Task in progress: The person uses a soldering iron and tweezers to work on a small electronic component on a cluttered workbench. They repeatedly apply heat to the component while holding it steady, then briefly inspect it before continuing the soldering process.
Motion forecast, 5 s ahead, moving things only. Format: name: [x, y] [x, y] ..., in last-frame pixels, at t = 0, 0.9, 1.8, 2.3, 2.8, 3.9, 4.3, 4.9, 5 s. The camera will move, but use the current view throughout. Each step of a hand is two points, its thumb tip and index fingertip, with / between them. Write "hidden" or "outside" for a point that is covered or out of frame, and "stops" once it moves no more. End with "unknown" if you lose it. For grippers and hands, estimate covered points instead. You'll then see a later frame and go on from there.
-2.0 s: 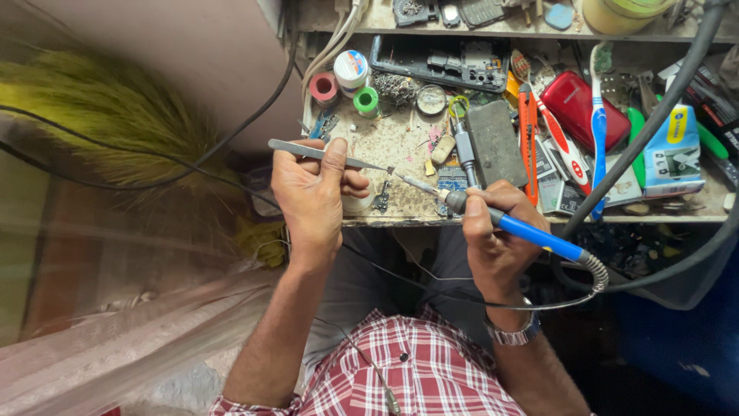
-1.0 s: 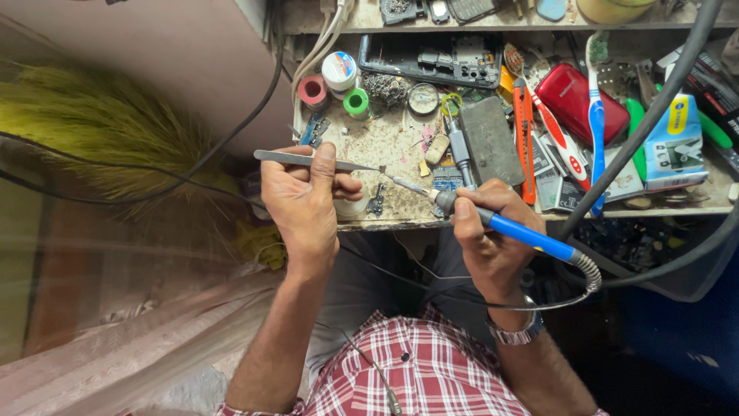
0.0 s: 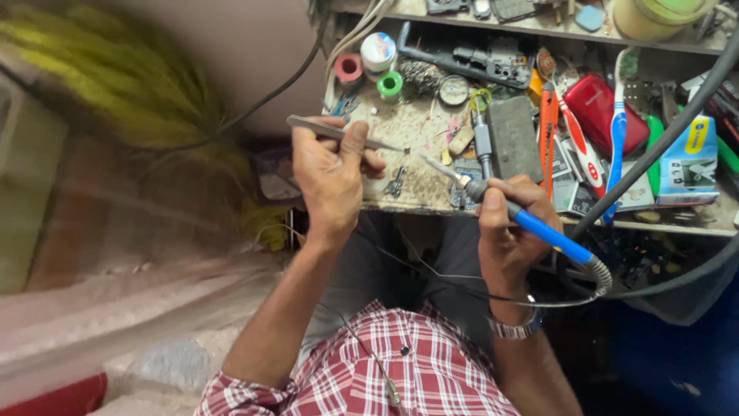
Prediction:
metal tweezers: [339, 133] [336, 117] [336, 124] stops
blue-handled soldering iron: [518, 216] [516, 199] [517, 210] stops
left hand: [361, 125]/[342, 124] [356, 105]/[340, 105] [356, 113]/[338, 111] stops

